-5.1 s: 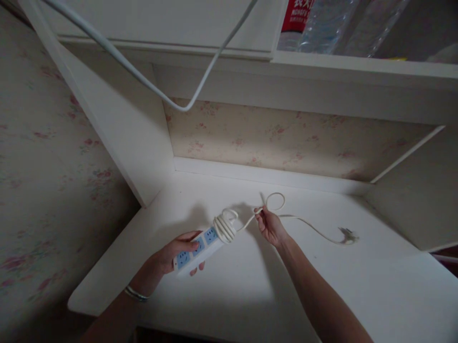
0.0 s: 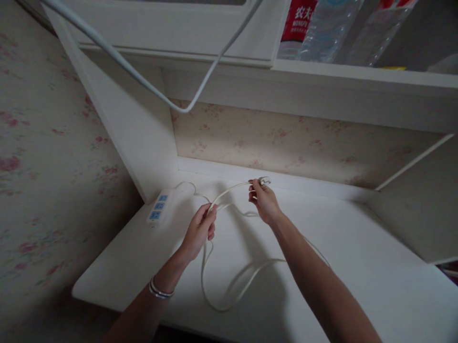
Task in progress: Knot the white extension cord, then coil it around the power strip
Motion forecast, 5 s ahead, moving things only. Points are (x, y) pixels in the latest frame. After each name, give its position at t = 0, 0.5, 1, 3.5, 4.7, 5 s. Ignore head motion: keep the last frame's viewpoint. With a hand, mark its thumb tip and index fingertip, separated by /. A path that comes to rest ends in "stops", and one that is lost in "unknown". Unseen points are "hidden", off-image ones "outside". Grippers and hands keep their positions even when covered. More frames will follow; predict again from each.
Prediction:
left hand: (217, 210)/(218, 209) (199, 202)/(202, 203) (196, 199)/(195, 191) (203, 202)/(202, 202) (226, 201)/(231, 200) (217, 216)/(232, 212)
right hand: (253, 179)/(249, 181) (226, 192)/(224, 196) (244, 233)/(241, 225) unknown

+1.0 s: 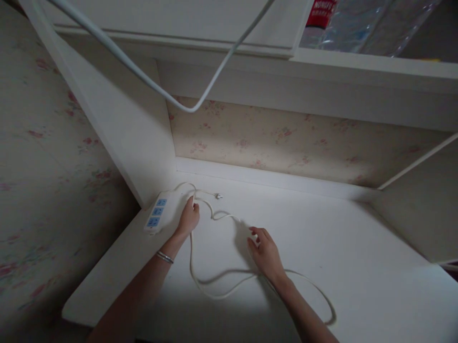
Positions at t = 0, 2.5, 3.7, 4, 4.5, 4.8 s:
left hand: (197, 204)/(195, 195) (204, 207)/(203, 206) (230, 207)/(235, 205) (221, 223)/(237, 218) (193, 211)/(196, 207) (196, 211)/(196, 206)

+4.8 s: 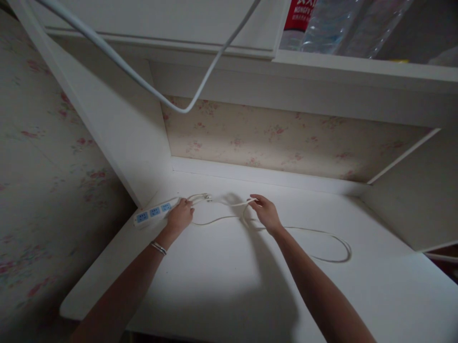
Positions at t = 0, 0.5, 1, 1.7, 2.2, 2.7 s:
white power strip with extension cord: (155, 212) (155, 207) (158, 209) (168, 205) (169, 201) (167, 200)
left hand: (192, 209)/(192, 204) (189, 207)/(192, 203) (194, 205)/(195, 205) (200, 204)/(203, 209) (202, 208)/(203, 214) (201, 206)/(202, 211)
right hand: (250, 201)/(249, 198) (248, 203)/(246, 206) (207, 214)/(206, 200) (230, 209)/(231, 216) (263, 200)/(268, 208) (358, 197)/(360, 205)

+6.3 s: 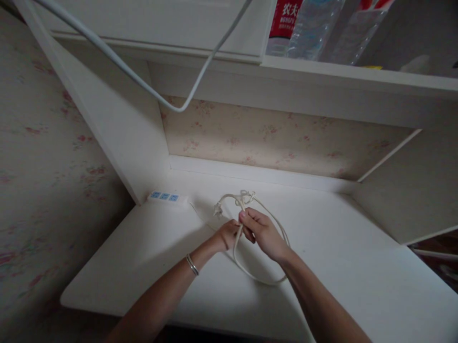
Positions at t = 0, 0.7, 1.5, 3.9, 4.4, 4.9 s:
left hand: (247, 234)/(246, 238) (209, 211)/(211, 206) (201, 217)/(204, 210) (206, 196)/(202, 205) (202, 191)/(200, 201) (220, 201)/(223, 200)
right hand: (241, 212)/(247, 229) (204, 214)/(200, 222) (219, 209)/(216, 203) unknown

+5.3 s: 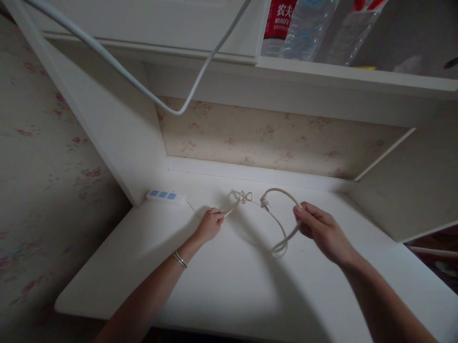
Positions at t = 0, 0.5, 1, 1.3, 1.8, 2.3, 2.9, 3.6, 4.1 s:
left hand: (224, 217)/(229, 215) (203, 209)/(213, 208) (200, 207)/(203, 203) (197, 201)/(199, 197) (195, 201)/(197, 196) (197, 209)/(198, 199) (198, 210)/(200, 215) (198, 209)/(197, 214) (213, 210)/(217, 205)
right hand: (296, 208)/(304, 223) (214, 214)/(214, 221) (206, 219)/(202, 221) (217, 220)/(218, 210) (221, 209)/(217, 204) (211, 205)/(206, 193) (214, 202)/(215, 210) unknown

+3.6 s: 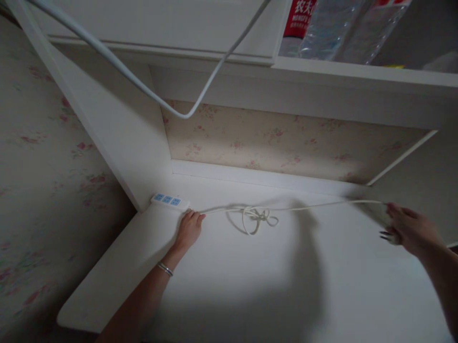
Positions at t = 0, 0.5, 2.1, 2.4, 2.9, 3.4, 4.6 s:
left hand: (204, 215)/(203, 221) (219, 217)/(223, 212) (216, 207)/(218, 210) (213, 223)/(217, 226) (211, 222)/(215, 220) (199, 213)/(200, 211) (206, 216)/(207, 219)

